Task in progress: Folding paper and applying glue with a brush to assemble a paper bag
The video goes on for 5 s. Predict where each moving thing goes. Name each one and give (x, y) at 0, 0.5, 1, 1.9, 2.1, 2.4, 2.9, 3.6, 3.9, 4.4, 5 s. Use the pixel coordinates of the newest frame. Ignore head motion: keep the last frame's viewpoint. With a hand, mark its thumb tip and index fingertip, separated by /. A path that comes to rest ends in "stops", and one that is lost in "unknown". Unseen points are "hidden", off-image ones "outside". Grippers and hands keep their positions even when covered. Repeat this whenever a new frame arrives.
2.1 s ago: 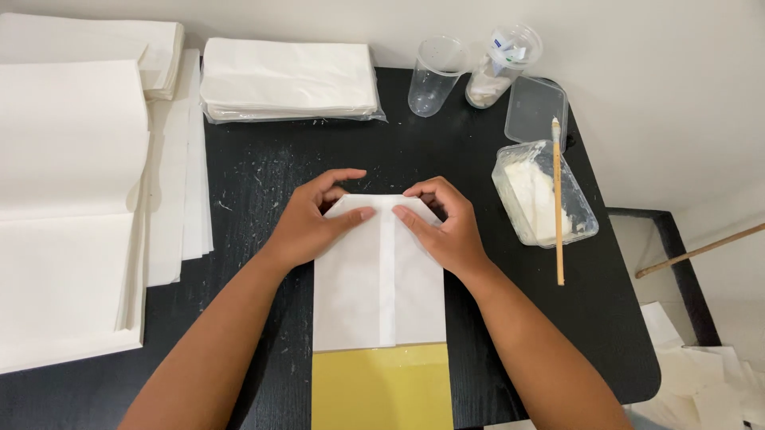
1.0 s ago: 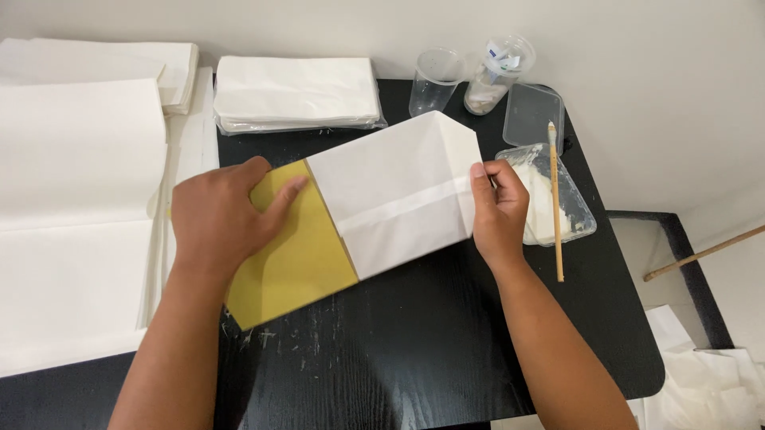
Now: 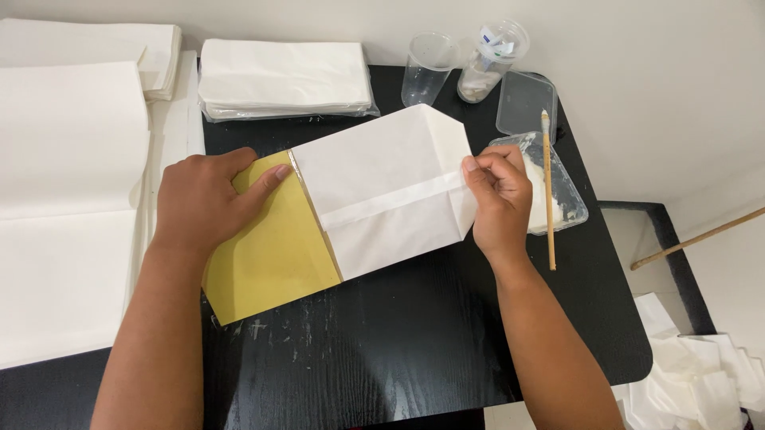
white paper bag: (382, 191) (386, 166) (407, 180) (389, 205) (385, 196) (374, 187) (361, 186) stops
yellow cardboard template: (287, 236) (292, 215) (330, 257) (389, 307) (390, 298) (384, 283) stops
left hand: (280, 169)/(254, 185) (294, 163)/(255, 165) (360, 269)/(366, 247) (384, 275)/(382, 212) (386, 262)/(380, 206) (374, 246)/(362, 199) (364, 240)/(357, 204) (361, 237)/(357, 209) (364, 237)/(365, 233) stops
right hand: (468, 159)/(465, 176) (454, 163)/(491, 142) (455, 171)/(453, 163) (419, 183)/(440, 163) (414, 187)/(434, 166) (404, 201)/(427, 164) (388, 230)/(400, 174) (380, 238)/(375, 215) stops

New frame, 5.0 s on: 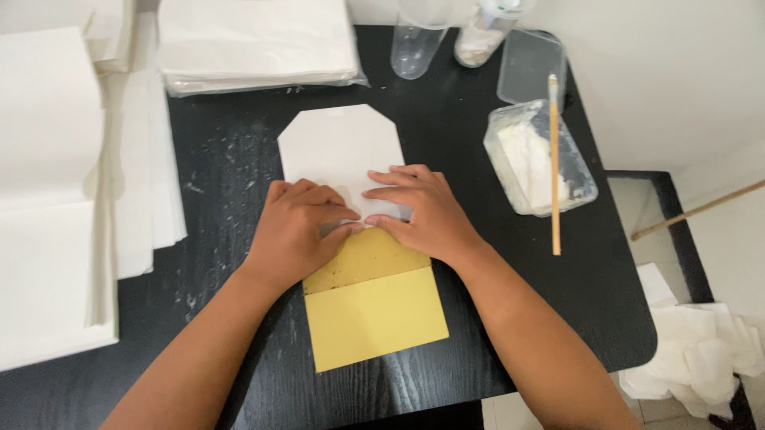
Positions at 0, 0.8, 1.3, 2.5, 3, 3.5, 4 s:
wooden glue brush: (555, 165) (555, 165) (555, 165) (555, 165) (555, 165) (555, 165) (601, 158)
left hand: (353, 228)/(353, 220) (355, 226)/(356, 224) (352, 218)/(360, 216) (346, 222)/(340, 227) (346, 217)/(338, 226) stops
right hand: (369, 222)/(365, 199) (372, 219)/(371, 218) (369, 220)/(367, 217) (364, 220)/(369, 213) (372, 216)/(373, 218) (604, 130)/(580, 103) (589, 134)/(561, 135)

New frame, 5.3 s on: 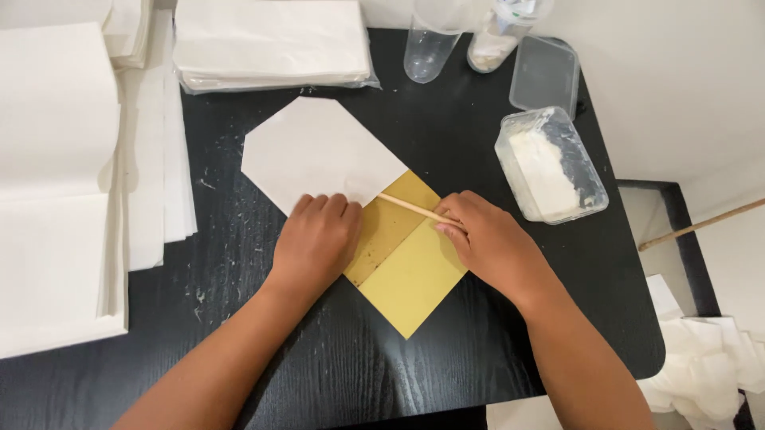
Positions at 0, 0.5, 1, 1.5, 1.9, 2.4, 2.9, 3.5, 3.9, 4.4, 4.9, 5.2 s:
white paper bag: (320, 158) (332, 172) (334, 176) (339, 178) stops
yellow cardboard template: (394, 242) (422, 239) (419, 224) (411, 232) (412, 238) (418, 241) (431, 228) (431, 228) (431, 228) (431, 228) (431, 228) (427, 240)
wooden glue brush: (428, 214) (431, 199) (425, 189) (404, 205) (400, 215) (407, 222) (499, 221) (673, 208) (600, 180) (582, 179) stops
left hand: (347, 218)/(345, 220) (374, 231)/(374, 230) (309, 221)/(275, 137) (306, 235)/(287, 147) (307, 233)/(286, 148) (306, 230)/(287, 155) (304, 228)/(287, 151) (304, 226)/(288, 151) (303, 226)/(289, 152) (303, 226)/(286, 153) (315, 221)/(287, 153) (316, 220)/(284, 151)
right hand: (445, 228)/(436, 216) (458, 224)/(452, 211) (440, 207)/(432, 192) (410, 215)/(398, 205) (411, 224)/(394, 216) (419, 230)/(410, 219) (524, 230)/(505, 227) (634, 159)/(639, 150) (589, 161)/(574, 141) (597, 170)/(559, 148) (488, 193)/(478, 180) (414, 197)/(419, 151)

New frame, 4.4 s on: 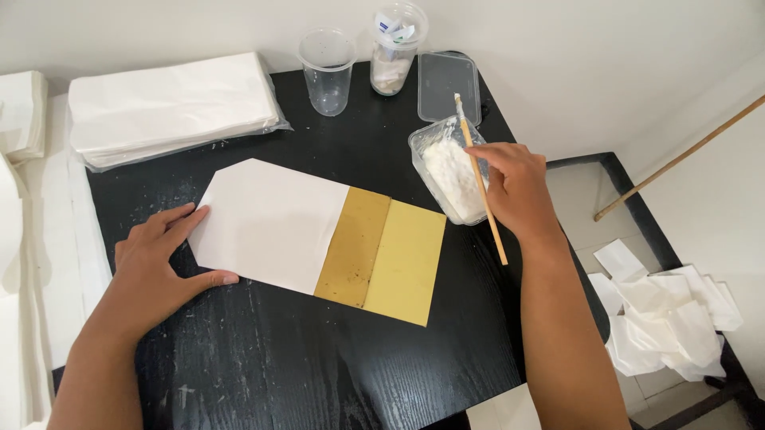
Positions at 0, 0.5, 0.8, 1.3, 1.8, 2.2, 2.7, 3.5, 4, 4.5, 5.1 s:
white paper bag: (269, 225) (268, 226) (264, 226) (283, 233) (283, 232) (255, 241) (257, 243) (313, 267) (331, 232) (310, 236) (284, 238)
yellow cardboard template: (366, 252) (366, 252) (366, 264) (374, 294) (373, 324) (342, 352) (233, 374) (275, 391) (250, 347) (180, 317) (155, 314)
wooden glue brush: (480, 180) (454, 189) stops
left hand: (234, 280)/(206, 211) (243, 273)/(204, 211) (245, 271)/(201, 210) (247, 273)/(210, 204) (260, 271)/(243, 218) (234, 240)/(226, 222) (187, 229)/(254, 231) (265, 295)/(278, 248) (248, 317)/(262, 251) (157, 245)/(151, 235) (131, 234)/(137, 230)
right hand: (501, 167)/(464, 154) (394, 212)/(381, 203) (341, 227)/(338, 181) (364, 211)/(350, 205) (441, 282)/(340, 222) (338, 312)/(281, 270) (309, 265)/(299, 242) (349, 215)/(349, 181) (413, 167)/(413, 154) (398, 180)/(396, 193) (360, 201)/(370, 210)

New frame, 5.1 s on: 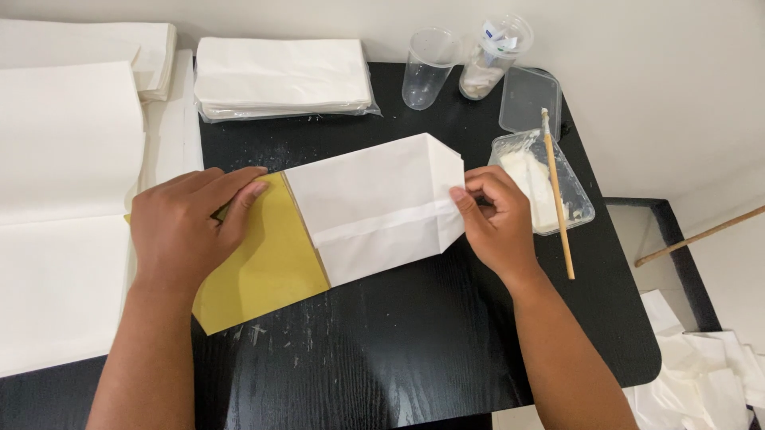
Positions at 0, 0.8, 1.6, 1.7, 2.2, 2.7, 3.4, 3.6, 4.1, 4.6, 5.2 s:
white paper bag: (375, 209) (380, 210) (473, 166) (481, 157) (510, 140) (379, 181) (371, 191) (370, 190) (395, 177) (394, 171) (370, 177)
yellow cardboard template: (273, 248) (275, 245) (293, 214) (305, 210) (331, 242) (335, 264) stops
left hand: (257, 177)/(260, 175) (253, 181)/(260, 173) (205, 171)/(208, 168) (216, 173)/(217, 168) (275, 193)/(279, 197) (312, 195)/(302, 193) (282, 184)/(291, 157) (301, 203)/(291, 155) (224, 160)/(218, 145) (238, 177)/(215, 147) (332, 218)/(328, 192)
right hand: (454, 188)/(458, 199) (465, 184)/(469, 200) (547, 158)/(545, 165) (543, 157)/(542, 176) (591, 184)/(617, 175) (409, 239)/(403, 251) (410, 224)/(408, 237) (408, 225)/(407, 236) (448, 196)/(438, 205) (454, 192)/(452, 197) (442, 195)/(454, 178)

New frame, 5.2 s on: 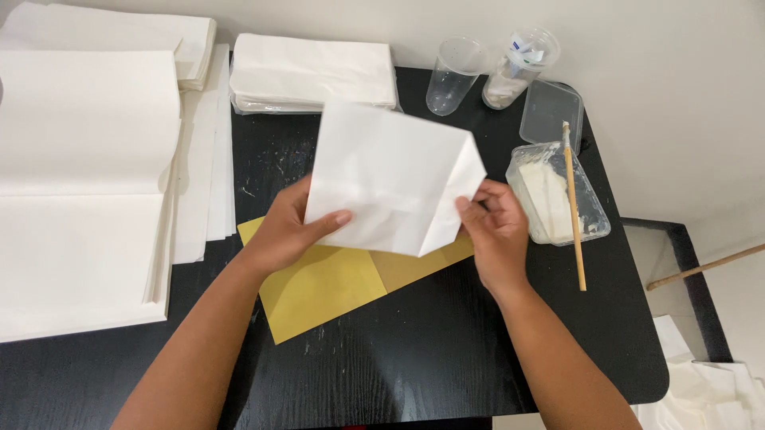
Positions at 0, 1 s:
white paper bag: (392, 177) (314, 64)
yellow cardboard template: (365, 269) (379, 234)
left hand: (353, 214)/(351, 188) (280, 75)/(276, 71)
right hand: (461, 199)/(473, 184) (416, 242)/(401, 214)

